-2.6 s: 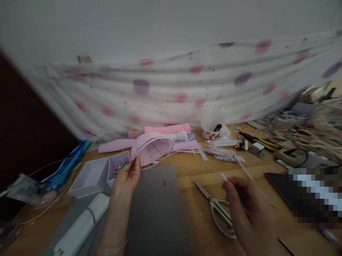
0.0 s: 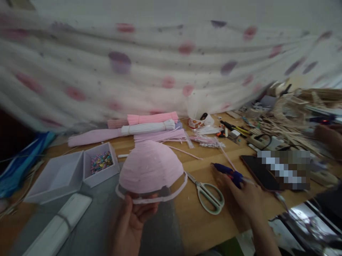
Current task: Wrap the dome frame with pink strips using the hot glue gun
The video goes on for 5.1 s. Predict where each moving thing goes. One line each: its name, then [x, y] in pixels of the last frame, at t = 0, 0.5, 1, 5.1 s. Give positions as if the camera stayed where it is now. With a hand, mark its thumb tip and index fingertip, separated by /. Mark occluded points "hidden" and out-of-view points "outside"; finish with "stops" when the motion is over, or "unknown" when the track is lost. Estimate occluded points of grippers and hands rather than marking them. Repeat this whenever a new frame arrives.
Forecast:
pink dome frame: [152, 171] [152, 164] [147, 163] [157, 139]
left hand: [135, 193]/[138, 195] [133, 184]/[136, 186] [136, 188]/[140, 188] [137, 155]/[135, 149]

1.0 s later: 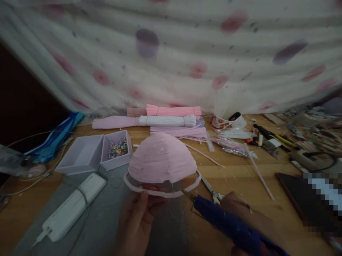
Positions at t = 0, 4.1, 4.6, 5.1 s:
pink dome frame: [162, 164] [177, 138] [174, 156] [175, 159]
left hand: [148, 191]/[152, 189] [153, 152]/[152, 146] [174, 180]/[161, 167] [163, 174]/[162, 167]

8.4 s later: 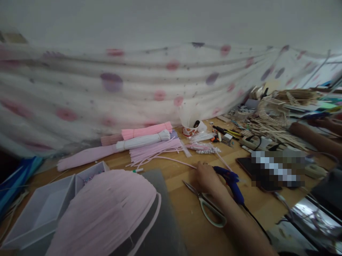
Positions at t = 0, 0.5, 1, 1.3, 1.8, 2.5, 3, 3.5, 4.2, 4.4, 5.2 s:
pink pipe cleaner strip: [172, 159] [190, 160] [202, 194] [220, 248] [186, 184] [195, 227] [167, 202] [168, 201] [159, 208] [160, 208] [167, 201]
right hand: [190, 169]/[192, 163] [209, 162]/[208, 163] unknown

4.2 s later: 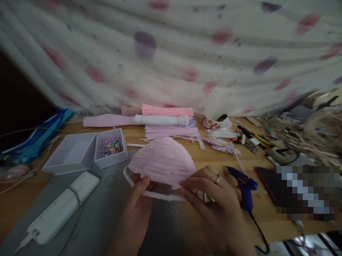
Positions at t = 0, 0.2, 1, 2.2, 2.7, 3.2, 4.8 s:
pink dome frame: [162, 166] [163, 167] [163, 165] [154, 167] [154, 169] [153, 170] [167, 158]
pink pipe cleaner strip: [177, 187] [178, 188] [182, 183] [202, 183] [200, 188] [199, 183] [214, 170]
left hand: [148, 173]/[144, 169] [148, 175]/[144, 169] [145, 174]/[138, 173] [127, 176]/[123, 174] [126, 179]/[122, 176] [121, 181]/[121, 177] [155, 160]/[158, 161]
right hand: [181, 189]/[184, 189] [181, 189]/[182, 192] [188, 183]/[187, 185] [206, 170]/[201, 163] [211, 168]/[208, 184] [205, 163]/[196, 171] unknown

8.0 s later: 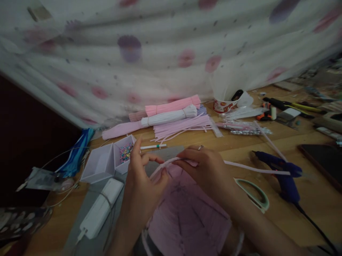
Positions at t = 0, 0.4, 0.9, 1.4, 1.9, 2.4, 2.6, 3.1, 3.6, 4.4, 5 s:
pink dome frame: [188, 213] [188, 214] [189, 212] [189, 212] [189, 214] [189, 212] [189, 212] [188, 213] [191, 215] [189, 172] [187, 169]
pink pipe cleaner strip: [235, 164] [235, 167] [234, 166] [233, 165] [233, 166] [233, 165] [233, 165] [232, 166] [245, 171] [256, 170] [237, 156]
left hand: [162, 168]/[142, 135] [162, 168]/[150, 140] [162, 167]/[142, 137] [163, 166]/[144, 136] [166, 164]/[150, 133] [166, 162]/[154, 130] [166, 163]/[151, 129] [162, 173]/[149, 142] [135, 198]/[140, 206] [143, 154]/[135, 138] [172, 142]/[173, 136]
right hand: [175, 160]/[176, 161] [174, 161]/[175, 162] [173, 161]/[175, 164] [174, 161]/[176, 164] [173, 160]/[174, 162] [174, 160]/[174, 163] [173, 160]/[175, 163] [173, 161]/[174, 164] [184, 162]/[184, 164] [193, 146]/[189, 145] [183, 138]/[179, 136]

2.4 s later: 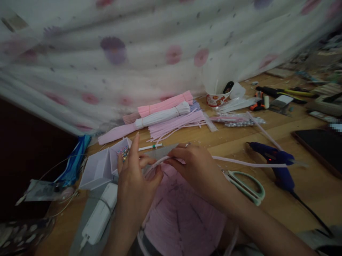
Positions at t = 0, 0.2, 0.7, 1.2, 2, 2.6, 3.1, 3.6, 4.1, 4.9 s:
pink dome frame: [183, 210] [183, 211] [182, 212] [184, 213] [180, 170] [180, 168] [180, 167] [180, 167] [182, 167] [184, 176]
pink pipe cleaner strip: [223, 159] [223, 159] [223, 160] [235, 165] [244, 163] [227, 150] [226, 147] [225, 147] [224, 147] [222, 170]
left hand: [159, 162]/[142, 132] [159, 163]/[139, 131] [156, 174]/[140, 144] [130, 202]/[137, 209] [133, 157]/[123, 142] [163, 141]/[164, 136] [162, 139]/[164, 134] [163, 139]/[164, 135] [165, 139]/[158, 128] [155, 164]/[160, 170]
right hand: [166, 160]/[167, 163] [166, 159]/[168, 162] [165, 161]/[167, 163] [176, 161]/[176, 162] [182, 144]/[178, 143] [173, 137]/[170, 135] [172, 135]/[169, 135] [172, 134]/[170, 136] [172, 134]/[171, 137] [196, 164]/[187, 163]

